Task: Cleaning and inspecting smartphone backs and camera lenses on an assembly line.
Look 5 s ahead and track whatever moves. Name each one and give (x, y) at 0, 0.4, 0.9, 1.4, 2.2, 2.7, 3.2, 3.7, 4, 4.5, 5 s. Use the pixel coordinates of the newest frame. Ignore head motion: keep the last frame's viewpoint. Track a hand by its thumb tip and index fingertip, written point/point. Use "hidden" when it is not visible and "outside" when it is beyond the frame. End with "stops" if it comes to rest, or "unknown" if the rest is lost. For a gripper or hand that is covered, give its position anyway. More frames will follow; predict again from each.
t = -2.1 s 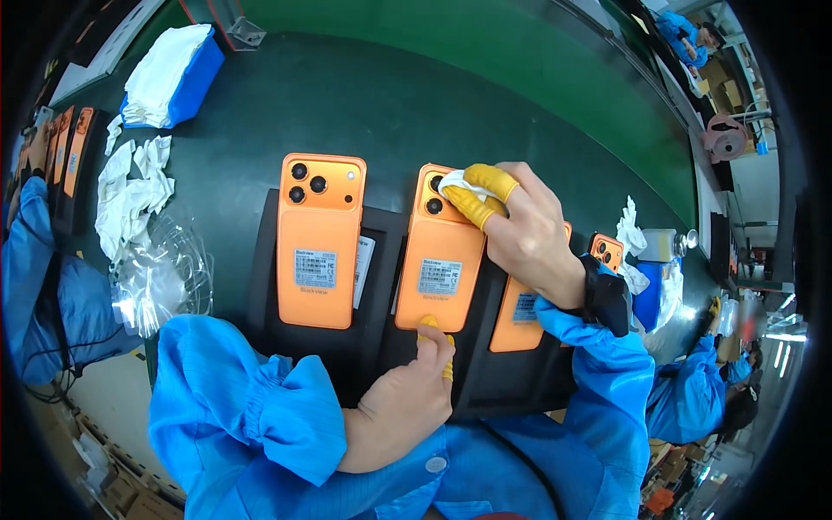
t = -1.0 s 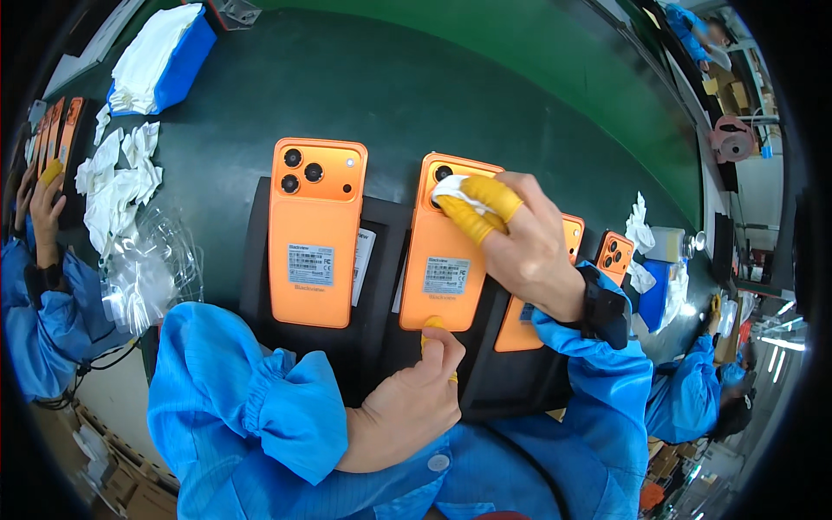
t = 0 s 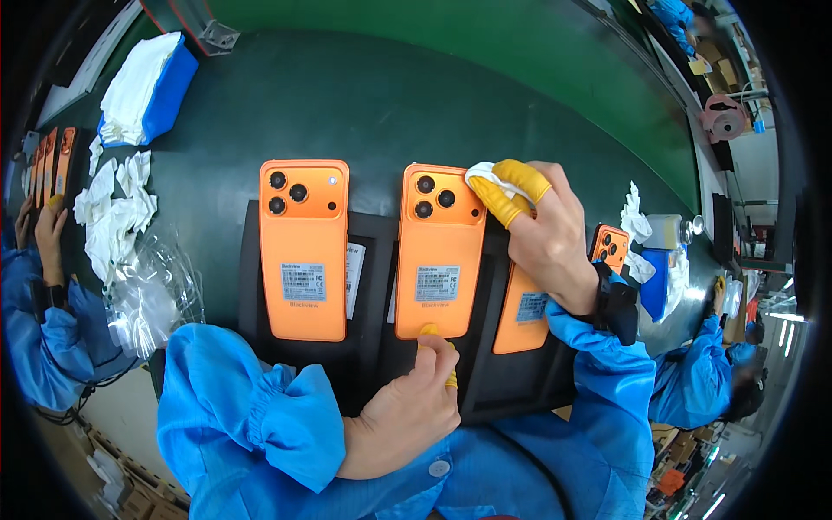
white cleaning wipe: (485, 174) (481, 207) (487, 184) (470, 218) (427, 220) (306, 173) (304, 179) (337, 186) (327, 184) (323, 200) (361, 162)
left hand: (425, 397)/(415, 380) (428, 401)/(415, 381) (425, 399)/(411, 383) (428, 393)/(413, 375) (359, 381)/(327, 344) (376, 372)/(339, 340) stops
right hand: (503, 214)/(487, 181) (502, 250)/(483, 219) (503, 232)/(490, 197) (487, 253)/(474, 225) (456, 266)/(439, 238) (341, 205)/(322, 185) (344, 219)/(313, 193) (373, 214)/(347, 195) (369, 215)/(334, 194) (365, 232)/(333, 212) (393, 199)/(380, 183)

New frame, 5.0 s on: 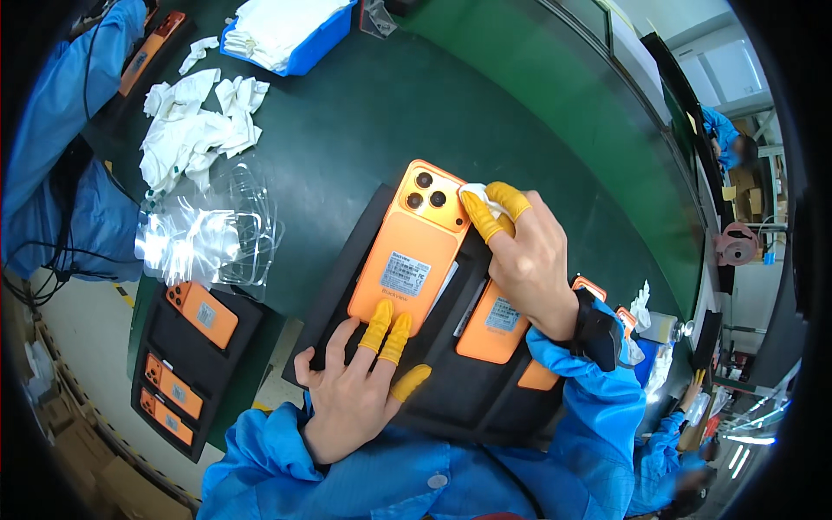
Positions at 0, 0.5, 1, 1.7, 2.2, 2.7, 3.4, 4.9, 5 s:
black foam tray with four orange phones: (501, 368) (501, 368) (516, 348) (512, 343) (510, 341) (507, 339) (512, 344) (431, 294) (439, 255)
white cleaning wipe: (474, 192) (462, 266) (599, 351) (601, 383) (606, 383) (611, 385) (617, 381) (597, 380) (610, 356)
left hand: (410, 372)/(388, 339) (398, 367)/(386, 326) (320, 325)/(300, 287) (318, 319)/(302, 291) (322, 320)/(306, 293) (319, 316)/(304, 287) (318, 306)/(307, 283) (255, 243)/(257, 224) (253, 211)/(254, 199)
right hand: (486, 232)/(486, 215) (479, 309)/(465, 278) (595, 384)/(597, 351) (592, 403)/(596, 379) (595, 404)/(604, 381) (600, 409)/(611, 386) (606, 400)/(616, 382) (586, 386)/(608, 373) (598, 364)/(619, 348)

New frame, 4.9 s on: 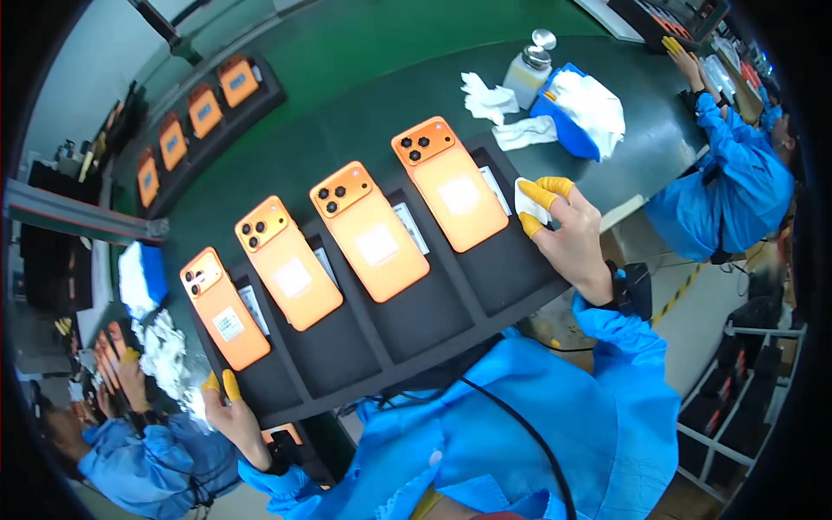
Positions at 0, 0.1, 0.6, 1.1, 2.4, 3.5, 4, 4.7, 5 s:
black foam tray with four orange phones: (354, 296) (327, 272) (283, 125) (222, 132) (280, 80) stops
black foam tray with three orange phones: (302, 455) (302, 455) (302, 455) (302, 455) (303, 461) (261, 329) (348, 251) (346, 253) (349, 265)
orange smartphone: (283, 435) (283, 435) (283, 435) (283, 435) (279, 421) (334, 274) (437, 228) (440, 227) (454, 223)
orange smartphone: hidden hidden hidden hidden (316, 490) (213, 378) (282, 267) stops
white cleaning wipe: (529, 201) (503, 173) (403, 38) (352, 115) (372, 92) (355, 100) (579, 104) hidden hidden
white cleaning wipe: (524, 133) (524, 133) (524, 133) (524, 133) (524, 133) (524, 133) (524, 133) (523, 181) (536, 168)
left hand: (223, 379)/(217, 371) (203, 369)/(200, 363) (176, 191)/(166, 202) (339, 57)/(302, 52) (332, 477)/(335, 465) (276, 430)/(267, 399) (324, 340)/(340, 352) (449, 291)/(399, 260) (475, 286)/(431, 261)
right hand: (530, 217)/(527, 184) (508, 191)/(499, 157) (400, 45)/(397, 39) (366, 128)/(357, 113) (387, 95)/(372, 86) (374, 104)/(358, 84) (578, 128)/(579, 110) (527, 182)/(531, 173) (544, 174)/(546, 165)

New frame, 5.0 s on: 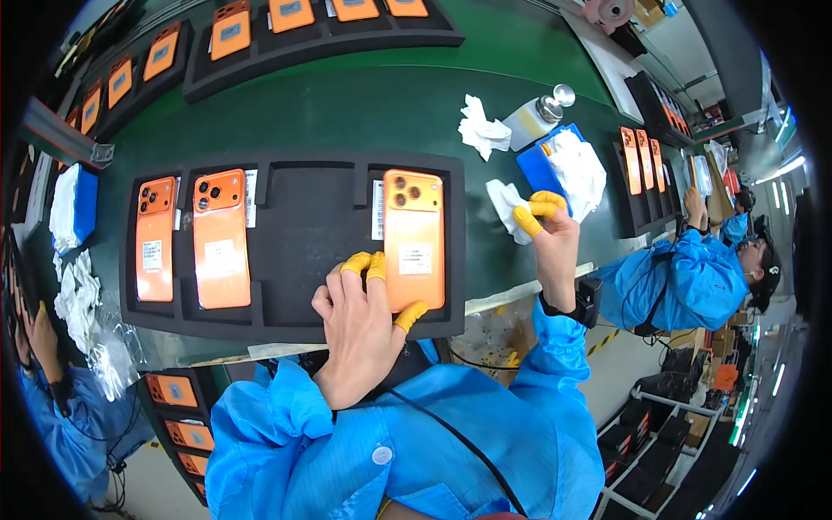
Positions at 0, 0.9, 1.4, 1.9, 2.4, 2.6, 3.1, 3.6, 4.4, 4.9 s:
orange smartphone: (413, 239) (414, 269) (429, 221) (422, 206) (423, 207) (407, 223) (397, 218) (400, 207) (346, 118) (368, 188)
white cleaning wipe: (510, 208) (566, 182) (562, 98) (400, 276) (402, 278) (445, 134) (434, 149) (430, 132) (435, 57) (437, 45)
left hand: (416, 307)/(379, 271) (398, 320)/(382, 280) (411, 291)/(399, 253) (395, 293)/(386, 276) (393, 293)/(388, 279) (389, 284)/(381, 272) (386, 288)/(364, 273) (393, 196)/(379, 191) (318, 143)/(303, 119) (340, 151)/(382, 162)
right hand: (512, 215)/(516, 207) (561, 169)/(565, 167) (556, 136)/(553, 112) (430, 301)/(406, 294) (430, 305)/(404, 296) (450, 178)/(434, 151) (436, 184)/(422, 159) (429, 166)/(413, 134) (438, 128)/(428, 66) (444, 93)/(442, 39)

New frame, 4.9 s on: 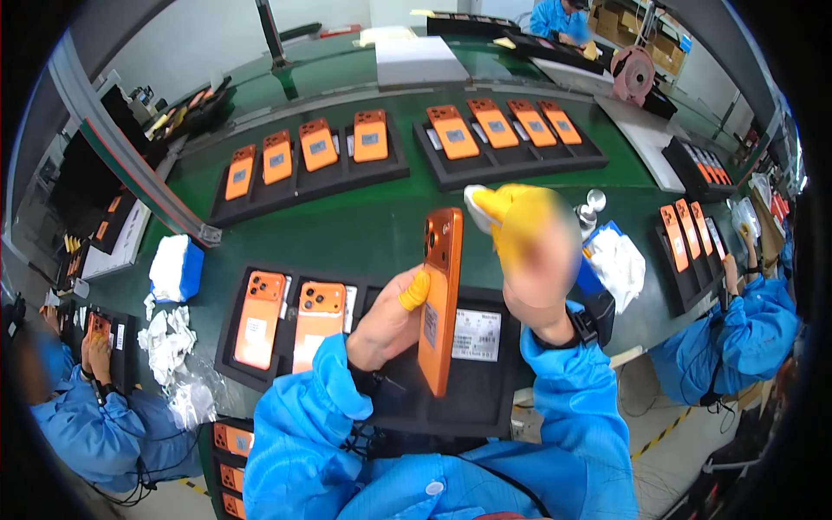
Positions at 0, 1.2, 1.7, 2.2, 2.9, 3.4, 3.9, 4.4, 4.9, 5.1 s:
orange smartphone: (439, 299) (400, 259) (417, 259) (412, 257) (411, 270) (476, 306) (496, 288) stops
orange smartphone: (318, 328) (318, 328) (318, 328) (318, 328) (318, 328) (318, 328) (333, 340) (346, 349) (344, 332) (346, 322)
white cleaning wipe: (477, 204) (410, 263) (445, 223) (439, 230) (492, 179) (498, 178) (401, 276) (381, 317) (382, 321) (360, 337)
left hand: (422, 272)/(452, 279) (377, 238)/(408, 236) (391, 259)/(414, 255) (392, 261)/(412, 250) (399, 254)/(402, 248) (492, 330)/(473, 316) (336, 376)/(303, 360) (348, 403)/(332, 388) (347, 384)/(325, 370) (350, 371)/(312, 353)
right hand: (490, 230)/(482, 196) (443, 292)/(408, 271) (457, 269)/(433, 235) (453, 277)/(430, 240) (507, 231)/(494, 192) (511, 220)/(504, 187) (440, 295)/(403, 282) (412, 333)/(372, 324) (407, 347)/(372, 339) (393, 357)/(356, 348)

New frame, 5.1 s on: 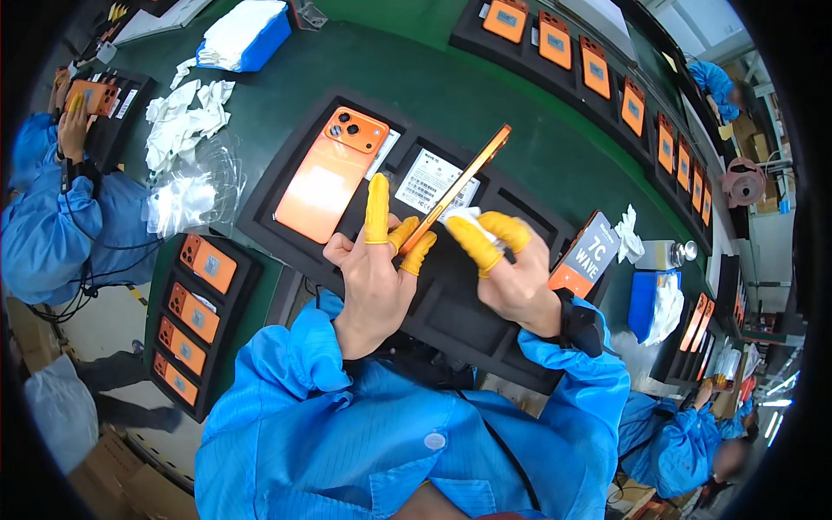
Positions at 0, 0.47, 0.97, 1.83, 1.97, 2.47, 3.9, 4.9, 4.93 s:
orange smartphone: (455, 191) (451, 197) (463, 184) (461, 169) (467, 162) (449, 175) (423, 232) (469, 172) (469, 171)
white cleaning wipe: (462, 216) (501, 138) (434, 221) (497, 128) (504, 127) (547, 160) (445, 207) (457, 215) (463, 205)
left hand: (414, 245)/(393, 203) (421, 247)/(396, 210) (409, 247)/(394, 236) (448, 205)/(431, 178) (455, 189)/(443, 173) (407, 195)/(407, 157) (396, 203)/(434, 212) (431, 181)/(475, 171) (431, 181)/(472, 171)
right hand: (477, 256)/(458, 227) (502, 187)/(495, 155) (452, 261)/(435, 241) (498, 164)/(493, 138) (505, 161)/(501, 138) (526, 230)/(545, 172) (458, 265)/(448, 240) (479, 276)/(461, 236) (483, 268)/(469, 226)

